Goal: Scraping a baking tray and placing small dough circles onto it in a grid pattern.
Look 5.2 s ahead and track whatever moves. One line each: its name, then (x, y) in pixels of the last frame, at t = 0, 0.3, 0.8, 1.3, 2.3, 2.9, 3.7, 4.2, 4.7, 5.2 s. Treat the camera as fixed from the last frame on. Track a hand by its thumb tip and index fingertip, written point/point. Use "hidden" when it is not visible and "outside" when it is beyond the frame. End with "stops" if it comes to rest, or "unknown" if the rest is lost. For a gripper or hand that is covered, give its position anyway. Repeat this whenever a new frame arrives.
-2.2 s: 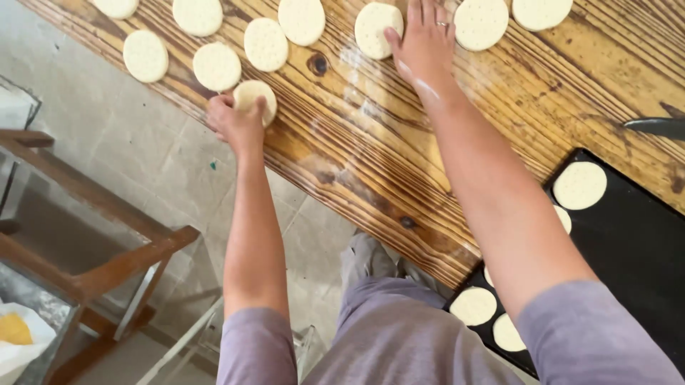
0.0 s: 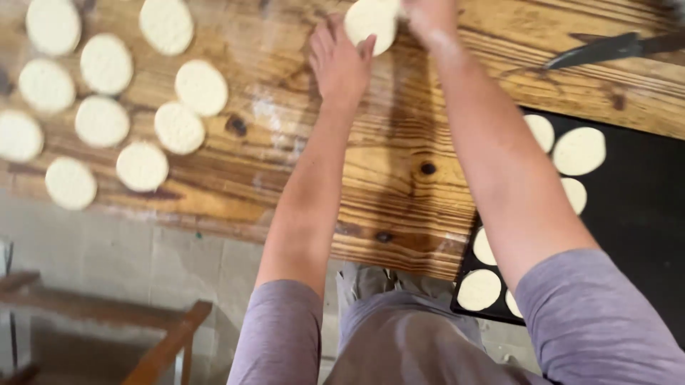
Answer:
dough circle: (371, 24) (375, 42) (545, 306) (569, 304) hidden hidden (570, 315) stops
dough circle: hidden (518, 106) (607, 262) (583, 260) hidden (583, 271) stops
dough circle: (142, 166) (142, 166) hidden hidden (149, 161) (266, 224) (585, 217) (599, 220) stops
dough circle: (180, 127) (180, 127) (180, 127) (180, 127) (180, 127) (206, 143) (634, 176) (616, 160) hidden hidden
dough circle: (201, 88) (201, 88) (201, 88) (201, 88) (201, 88) (201, 88) (201, 88) (201, 88) (201, 88) (200, 102)
left hand: (369, 41)/(332, 19) (375, 55)/(357, 33) (537, 299)/(532, 277) (553, 302)/(559, 274) (145, 157)/(108, 177) (260, 232)/(256, 208) (586, 216)/(591, 196) (568, 225)/(576, 198) (117, 204)/(93, 216) (93, 187)/(55, 194)
right hand: (402, 3)/(401, 4) (507, 116)/(525, 91) (598, 252)/(598, 238) (572, 249)/(573, 234) (251, 126)/(247, 102) (217, 147)/(210, 137) (635, 170)/(639, 160) (605, 155)/(640, 132) (394, 146)/(390, 129) (199, 113)/(202, 87)

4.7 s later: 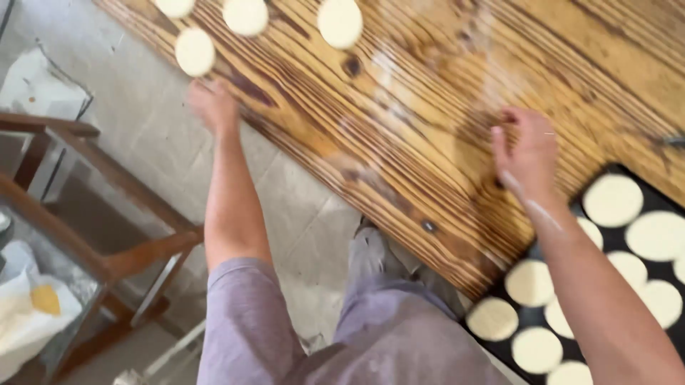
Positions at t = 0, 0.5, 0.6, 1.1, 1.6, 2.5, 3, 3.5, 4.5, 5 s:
dough circle: (339, 21) (341, 20) (331, 31) (547, 304) (639, 370) (644, 382) stops
dough circle: (195, 51) (206, 51) (211, 52) (441, 241) outside outside stops
dough circle: (245, 14) (245, 14) (245, 14) hidden hidden hidden hidden (313, 82) (675, 358) (677, 347)
left hand: (220, 76)/(198, 75) (211, 52)/(182, 41) (217, 55)/(187, 37) (443, 235)/(446, 218) outside/(593, 372) (376, 182)/(375, 177) (294, 49)/(286, 38) (310, 83)/(304, 69) (674, 353)/(682, 340) (671, 339)/outside
right hand: (497, 127)/(504, 109) (332, 29)/(348, 7) (342, 39)/(348, 23) (560, 302)/(567, 292) (635, 365)/(649, 350) (671, 323)/(676, 311) (388, 63)/(405, 43) unknown

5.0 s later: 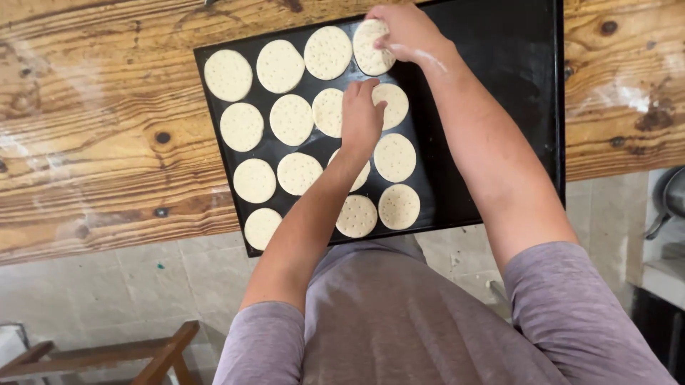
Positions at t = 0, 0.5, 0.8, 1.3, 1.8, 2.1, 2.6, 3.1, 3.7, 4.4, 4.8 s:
dough circle: hidden hidden hidden outside outside (83, 234) (331, 228) (452, 202) stops
dough circle: outside outside outside outside outside (166, 202) (432, 223) (451, 163) (443, 150) hidden hidden
left hand: (382, 104)/(378, 80) (155, 204)/(151, 198) outside outside outside (93, 235)/(110, 206) (334, 230)/(339, 209) (448, 202)/(449, 184) (430, 193)/(449, 176) outside outside
right hand: (376, 46)/(368, 25) outside (131, 90)/(124, 76) outside outside (195, 194)/(202, 179) (440, 216)/(451, 204) (446, 160)/(435, 148) (441, 138)/(430, 128) (167, 65)/(167, 59) outside

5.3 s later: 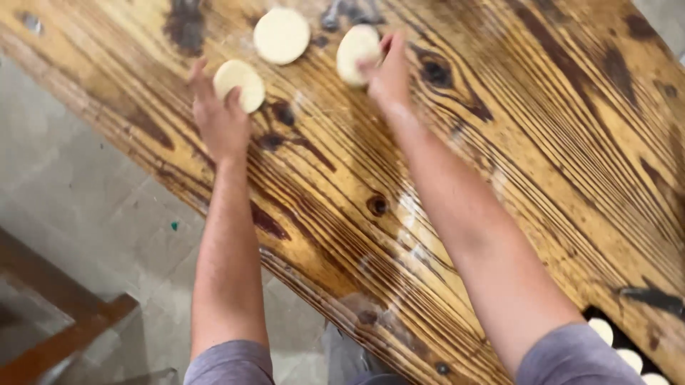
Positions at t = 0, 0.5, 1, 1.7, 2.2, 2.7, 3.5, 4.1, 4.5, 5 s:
black baking tray: (621, 353) (621, 353) (621, 353) (621, 353) outside outside (457, 254) (467, 191) (467, 200) (467, 200)
dough circle: (239, 86) (221, 146) outside (517, 211) stops
dough circle: (360, 56) outside outside outside (540, 161) (540, 161) (540, 161) (540, 161) (540, 161) hidden
dough circle: (281, 35) (281, 35) (281, 35) (281, 35) (281, 35) (281, 35) (281, 35) (281, 35) (281, 35) (255, 75)
left hand: (235, 92)/(203, 62) (303, 204)/(296, 190) outside outside outside outside (268, 233)/(255, 227) (277, 183)/(261, 192) (217, 203)/(215, 211) (123, 155)/(126, 165)
right hand: (362, 69)/(383, 47) outside outside outside outside outside (542, 374)/(537, 369) (571, 336)/(567, 350) (306, 106)/(328, 97) (256, 80)/(280, 61)

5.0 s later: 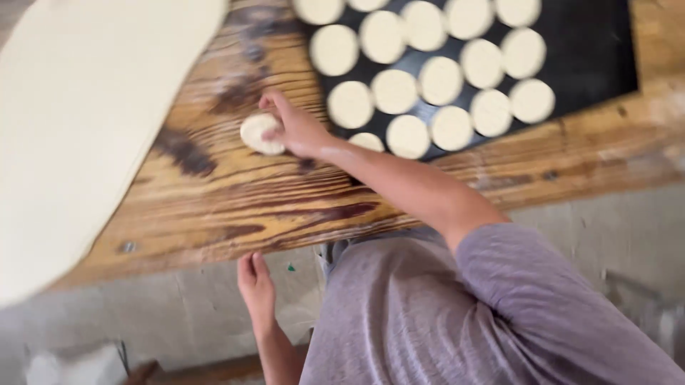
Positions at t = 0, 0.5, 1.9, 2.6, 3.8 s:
dough circle: (452, 128) (452, 128) (439, 130) (446, 130) (437, 134)
dough circle: (491, 112) (491, 112) (491, 112) (487, 110) (482, 123)
dough circle: (263, 134) (593, 102) (577, 88) (577, 88) (588, 82)
left hand: (257, 255)/(263, 258) (336, 192)/(341, 197) (394, 166)/(378, 137) (413, 166)/(398, 125) (489, 136)/(489, 99)
right hand: (268, 137)/(267, 109) (599, 97)/(607, 83) (448, 142)/(442, 114) (446, 130)/(450, 103) (528, 100)/(533, 79)

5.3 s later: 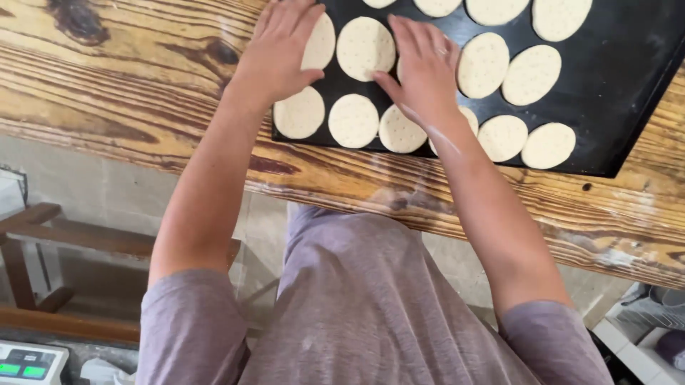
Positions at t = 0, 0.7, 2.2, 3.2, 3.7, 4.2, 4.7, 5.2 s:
dough circle: (379, 1) (379, 1) (379, 1) (379, 1) (379, 1) outside outside outside
dough circle: (437, 3) (437, 3) (437, 3) (437, 3) (437, 3) outside outside outside
dough circle: (483, 65) (483, 65) (484, 78) (474, 78) stops
dough circle: (532, 75) (532, 75) (532, 75) (530, 83) (532, 89) stops
left hand: (325, 73)/(323, 8) (373, 93)/(380, 25) (481, 69)/(483, 51) (491, 87)/(512, 31) (485, 20)/outside (396, 21)/outside (389, 15)/outside (363, 134)/(315, 89)
right hand: (377, 77)/(396, 25) (410, 38)/(414, 18) (496, 64)/(506, 54) (536, 55)/(572, 20) (532, 25)/outside (420, 29)/outside (459, 25)/outside (460, 163)/(499, 136)

